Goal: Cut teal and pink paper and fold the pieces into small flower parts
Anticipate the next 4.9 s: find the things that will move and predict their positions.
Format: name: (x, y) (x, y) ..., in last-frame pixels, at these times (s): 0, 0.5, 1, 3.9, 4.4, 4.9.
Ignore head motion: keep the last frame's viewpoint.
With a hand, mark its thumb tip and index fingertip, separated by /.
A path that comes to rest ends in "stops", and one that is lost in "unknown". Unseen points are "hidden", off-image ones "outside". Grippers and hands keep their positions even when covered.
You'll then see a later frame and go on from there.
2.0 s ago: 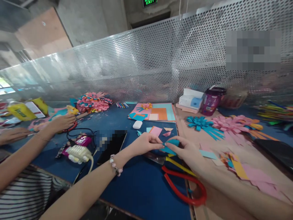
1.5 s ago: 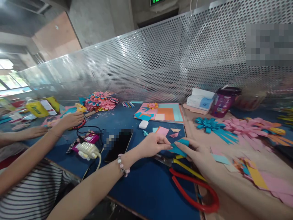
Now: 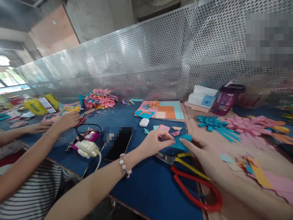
folded teal paper: (182, 142) (181, 143) (181, 142) (149, 112) (148, 111) (154, 114)
left hand: (176, 142)/(174, 142) (175, 143)/(174, 143) (175, 142)/(174, 143) (150, 117)/(149, 117) (150, 116)/(149, 116) (154, 118)/(155, 121)

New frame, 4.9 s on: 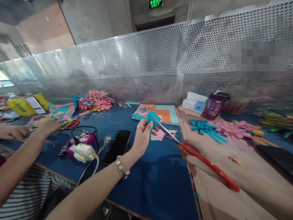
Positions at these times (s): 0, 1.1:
left hand: (153, 122)/(154, 125) (157, 126)/(153, 131)

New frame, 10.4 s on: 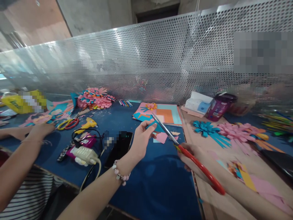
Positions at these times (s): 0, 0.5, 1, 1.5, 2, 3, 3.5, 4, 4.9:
folded teal paper: (155, 126) (151, 124) (152, 124) (152, 124) (152, 125) (152, 125) (152, 125) (153, 126) (142, 118)
large red and yellow scissors: (184, 151) (185, 151) (185, 151) (185, 151) (185, 152) (185, 152) (185, 153) (186, 154) (181, 166)
left hand: (157, 125)/(156, 126) (155, 123)/(154, 124) (157, 124)/(154, 123) (157, 125)/(153, 123) (157, 125)/(153, 123) (157, 126)/(154, 124) (157, 126)/(154, 124) (156, 126)/(154, 124) (135, 116)/(134, 116)
right hand: (182, 155)/(183, 160) (182, 156)/(185, 160) (185, 156)/(188, 161) (183, 156)/(186, 160) (185, 156)/(185, 160) (185, 156)/(188, 162) (186, 156)/(187, 162) (183, 156)/(187, 163) (189, 187)/(187, 168)

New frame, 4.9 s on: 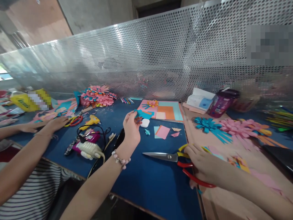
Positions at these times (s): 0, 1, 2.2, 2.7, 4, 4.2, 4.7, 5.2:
folded teal paper: (143, 115) (143, 116) (143, 117) (143, 117) (160, 127) (162, 128) (161, 129) (162, 130)
large red and yellow scissors: (181, 160) (184, 166) stops
left hand: (137, 113)/(136, 112) (139, 114)/(138, 115) (140, 115)/(140, 116) (141, 115)/(140, 116) (158, 124)/(159, 123) (160, 125)/(161, 125) (160, 124)/(162, 125) (163, 131)/(162, 125)
right hand: (189, 180)/(187, 162) (152, 152)/(155, 151) (158, 144)/(156, 145) (157, 144)/(155, 145) (182, 136)/(184, 139) (166, 128)/(166, 134) (166, 130)/(164, 134) (166, 134)/(167, 136)

